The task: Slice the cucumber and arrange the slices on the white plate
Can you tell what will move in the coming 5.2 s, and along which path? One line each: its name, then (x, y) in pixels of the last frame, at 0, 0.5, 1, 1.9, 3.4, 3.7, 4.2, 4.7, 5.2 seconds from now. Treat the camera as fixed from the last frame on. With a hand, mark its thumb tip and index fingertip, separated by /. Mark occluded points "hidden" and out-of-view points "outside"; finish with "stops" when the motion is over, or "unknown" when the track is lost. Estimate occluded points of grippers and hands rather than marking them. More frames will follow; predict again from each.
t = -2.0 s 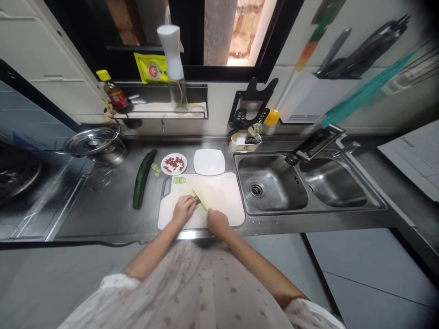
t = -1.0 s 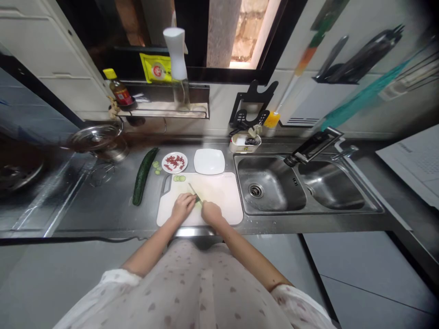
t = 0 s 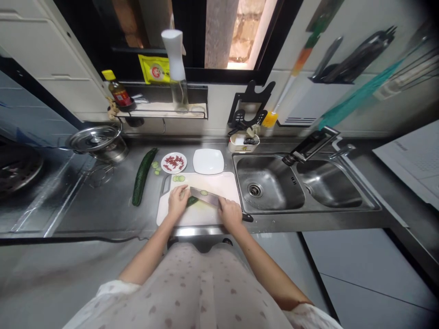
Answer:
kitchen knife with black handle: (216, 202) (218, 206) (220, 203) (221, 202) (208, 200) (206, 200) (204, 203) (204, 202) (198, 196)
thin cucumber slice: (204, 193) (204, 195) (190, 184) (185, 178) stops
left hand: (187, 191)/(188, 187) (203, 196)/(203, 194) (190, 184)/(189, 183) (183, 179)/(183, 177) (191, 198)/(192, 196) (195, 199)/(196, 196) stops
right hand: (221, 206)/(220, 200) (221, 209)/(219, 200) (227, 210)/(225, 201) (227, 208)/(226, 200) (213, 205)/(213, 208) (211, 206)/(211, 209) (209, 208)/(210, 211) (208, 209)/(208, 210) (203, 203)/(203, 203)

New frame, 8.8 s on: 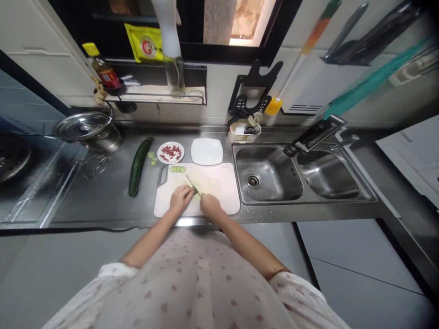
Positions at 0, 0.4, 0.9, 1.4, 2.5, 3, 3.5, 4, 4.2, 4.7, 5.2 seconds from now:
kitchen knife with black handle: (198, 192) (199, 194) (198, 192) (199, 194) (197, 191) (201, 196) (199, 195) (198, 192) (203, 199) (211, 197) (215, 196)
left hand: (193, 191)/(194, 191) (193, 191)/(194, 191) (193, 191)/(194, 191) (193, 191)/(194, 191) (193, 191)/(194, 191) (193, 191)/(194, 191) (193, 190)/(194, 191) (192, 189)/(193, 189) (192, 189)/(193, 188) (191, 188)/(192, 187) (188, 178)/(188, 175)
right hand: (204, 200)/(201, 199) (206, 202)/(203, 202) (204, 201)/(202, 200) (205, 202)/(203, 202) (203, 200)/(200, 200) (208, 206)/(205, 206) (206, 204)/(203, 204) (204, 201)/(201, 201) (210, 207)/(207, 207) (217, 203)/(216, 205) (220, 201)/(218, 194)

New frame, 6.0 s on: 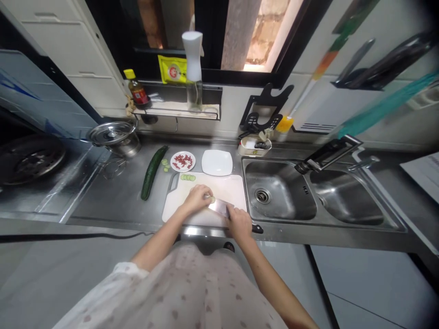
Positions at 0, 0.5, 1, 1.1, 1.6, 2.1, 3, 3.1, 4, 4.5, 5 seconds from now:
kitchen knife with black handle: (225, 209) (231, 206) (231, 205) (231, 206) (230, 205) (230, 205) (219, 202) (216, 201) (208, 202) (208, 201) (204, 196)
thin cucumber slice: (212, 198) (197, 185) (195, 178) stops
left hand: (211, 199)/(212, 197) (196, 184)/(195, 183) (193, 177)/(194, 173) (194, 177)/(194, 173) (196, 178)/(195, 177) (196, 179)/(192, 177) (196, 197)/(196, 196) (197, 197)/(198, 195) (199, 200)/(201, 198) stops
right hand: (227, 216)/(228, 205) (235, 214)/(235, 206) (236, 214)/(236, 206) (236, 214)/(236, 207) (235, 214)/(235, 207) (235, 214)/(235, 207) (223, 208)/(222, 210) (220, 208)/(220, 211) (213, 209)/(213, 212) (212, 209)/(212, 211) (209, 203)/(207, 204)

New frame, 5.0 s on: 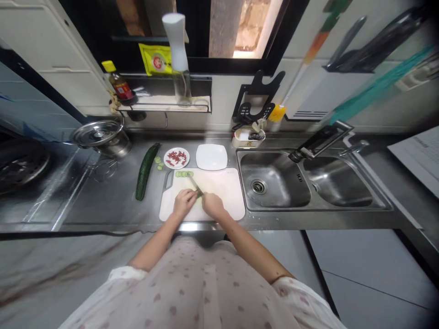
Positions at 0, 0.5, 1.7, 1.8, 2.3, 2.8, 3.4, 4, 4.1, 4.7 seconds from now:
kitchen knife with black handle: (201, 192) (207, 202) (203, 196) (201, 194) (206, 202) (199, 193) (204, 198) (201, 196) (201, 195) (207, 202)
right hand: (205, 198)/(204, 199) (214, 210)/(212, 211) (209, 203)/(206, 204) (207, 201)/(204, 202) (213, 209)/(210, 210) (205, 201)/(203, 201) (210, 206)/(208, 207) (208, 203)/(205, 204) (207, 202)/(205, 203) (215, 211)/(212, 212)

